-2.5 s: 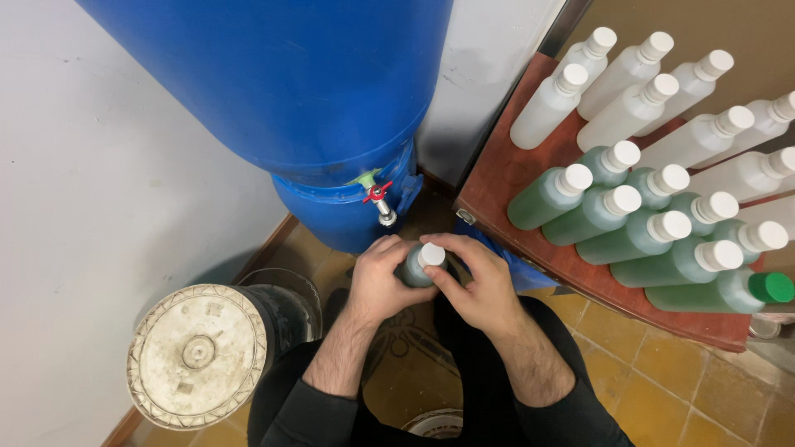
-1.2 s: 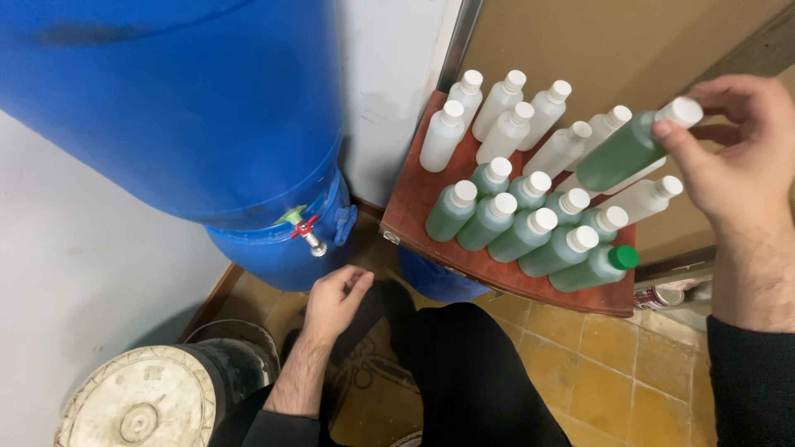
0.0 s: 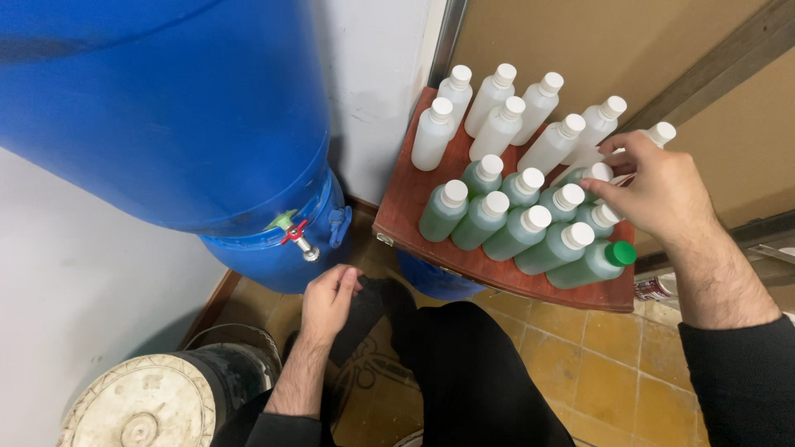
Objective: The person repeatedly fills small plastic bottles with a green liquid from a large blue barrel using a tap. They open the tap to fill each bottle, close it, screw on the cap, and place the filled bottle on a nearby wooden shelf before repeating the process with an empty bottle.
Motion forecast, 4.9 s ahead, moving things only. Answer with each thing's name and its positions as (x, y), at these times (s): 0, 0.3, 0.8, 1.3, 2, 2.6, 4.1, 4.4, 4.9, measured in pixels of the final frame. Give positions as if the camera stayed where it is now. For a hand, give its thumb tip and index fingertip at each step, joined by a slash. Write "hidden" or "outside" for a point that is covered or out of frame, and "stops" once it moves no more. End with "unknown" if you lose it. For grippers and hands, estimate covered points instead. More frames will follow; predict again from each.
small plastic bottle: (579, 165) (579, 165) (579, 165) (615, 156) (403, 313) (375, 295) (365, 315) (369, 306) (358, 297)
white screw cap: (615, 148) (615, 148) (615, 148) (644, 133) (422, 290) hidden (392, 290) hidden hidden
left hand: (352, 270)/(361, 276) (352, 270)/(361, 277) (352, 270)/(360, 277) (353, 270)/(361, 277) (367, 304)/(387, 282) (393, 324)/(386, 274) (358, 356)/(380, 300) (366, 346)/(377, 296) (375, 324)/(359, 285)
right hand: (585, 187)/(604, 156) (588, 188)/(606, 166) (631, 149)/(637, 128) (633, 150)/(647, 116) (418, 309)/(407, 275) (376, 262)/(390, 251) (393, 304)/(379, 273) (379, 318)/(362, 259) (355, 321)/(357, 252)

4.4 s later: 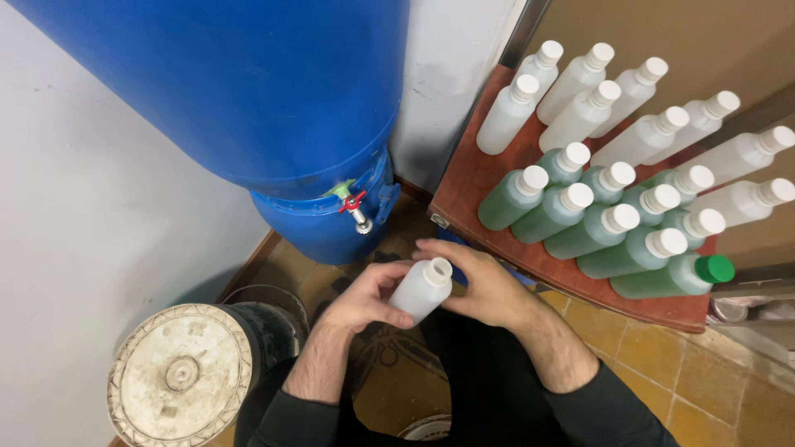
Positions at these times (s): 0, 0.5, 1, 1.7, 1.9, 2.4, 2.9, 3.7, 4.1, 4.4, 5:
small plastic bottle: (420, 291) (408, 280) (366, 260) (367, 254) (367, 254) (369, 250) stops
left hand: (414, 331)/(428, 282) (421, 309)/(408, 267) (386, 279)/(357, 262) (386, 265)/(359, 246) (386, 265)/(360, 246) (388, 262)/(361, 241) stops
right hand: (431, 304)/(421, 242) (403, 304)/(412, 234) (341, 228)/(382, 221) (320, 212)/(371, 224) (323, 210)/(371, 222) (343, 215)/(372, 210) (357, 239)/(394, 233) (404, 288)/(404, 279) (413, 280)/(411, 272) (400, 290)/(399, 282) (403, 287)/(402, 274)

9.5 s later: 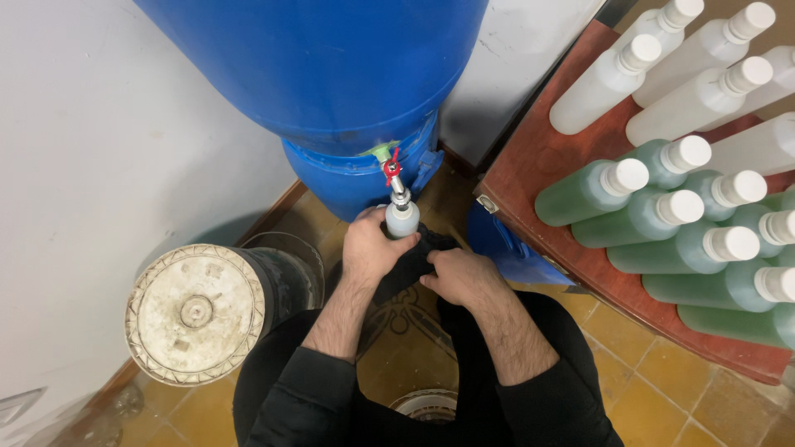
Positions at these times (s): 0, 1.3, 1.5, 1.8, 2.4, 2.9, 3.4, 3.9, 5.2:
right hand: (423, 277)/(430, 257) (423, 276)/(431, 256) (424, 275)/(431, 256) (424, 275)/(431, 257) (429, 269)/(423, 260) (402, 171)/(382, 161) (390, 184)/(382, 163) (391, 179)/(382, 161) (381, 179)/(389, 165)

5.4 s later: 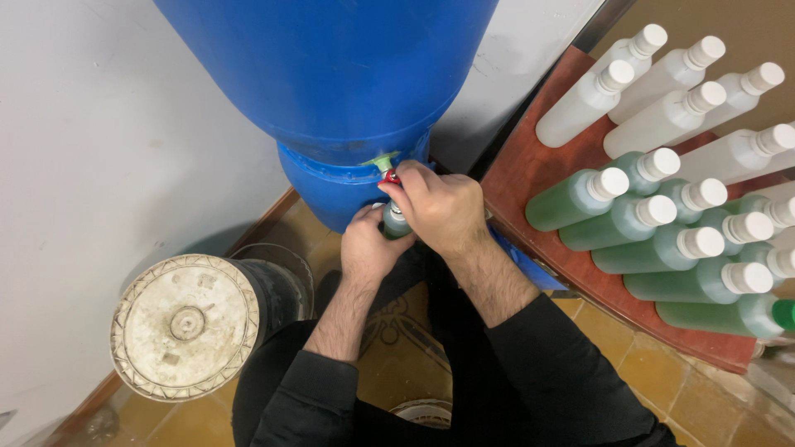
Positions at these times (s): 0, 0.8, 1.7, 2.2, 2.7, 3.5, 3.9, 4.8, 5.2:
small plastic bottle: (395, 221) (399, 227) (426, 277) (430, 283) (421, 270) (423, 261) (421, 258) (427, 259) (432, 256)
white screw cap: hidden hidden (417, 247) (426, 251) (435, 260) (441, 250) (436, 247) (440, 248) (447, 245)
left hand: (418, 239)/(392, 211) (416, 247)/(392, 224) (439, 303)/(433, 260) (440, 314)/(437, 268) (432, 299)/(427, 262) (437, 286)/(431, 243) (436, 283)/(429, 241) (441, 286)/(431, 246) (449, 282)/(431, 242)
right hand: (385, 185)/(398, 170) (452, 255)/(450, 253) (420, 243)/(427, 229) (425, 250)/(434, 229) (432, 276)/(433, 239) (439, 264)/(445, 228) (436, 267)/(452, 226) (434, 259)/(445, 229) (440, 254)/(452, 230)

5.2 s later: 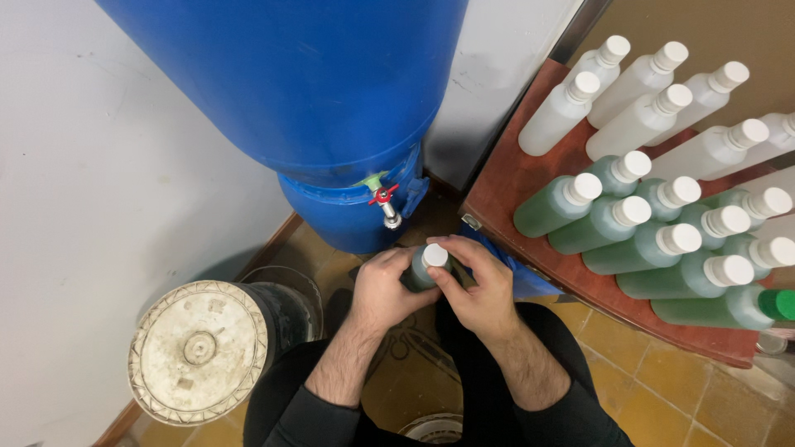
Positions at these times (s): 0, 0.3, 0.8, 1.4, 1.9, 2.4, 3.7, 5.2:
small plastic bottle: (424, 268) (431, 271) (474, 300) outside (745, 160) (704, 177) (688, 186) (688, 186)
small plastic bottle: (701, 155) (701, 155) (701, 155) (701, 155) (701, 155) (701, 155) (708, 154) (435, 278)
white screw cap: (435, 256) (443, 259) (497, 281) outside outside (741, 160) (721, 175) (721, 175)
left hand: (443, 293)/(424, 254) (452, 291)/(431, 258) (462, 340)/(463, 259) (450, 282)/(457, 271) (448, 275)/(450, 272) (446, 274)/(446, 272) (446, 272)/(447, 272) (456, 293)/(434, 259)
right hand: (428, 266)/(438, 242) (437, 270)/(444, 240) (479, 296)/(495, 256) outside (766, 142)/outside (703, 176)/(731, 144) (737, 149)/(749, 113) (431, 248)/(449, 229)

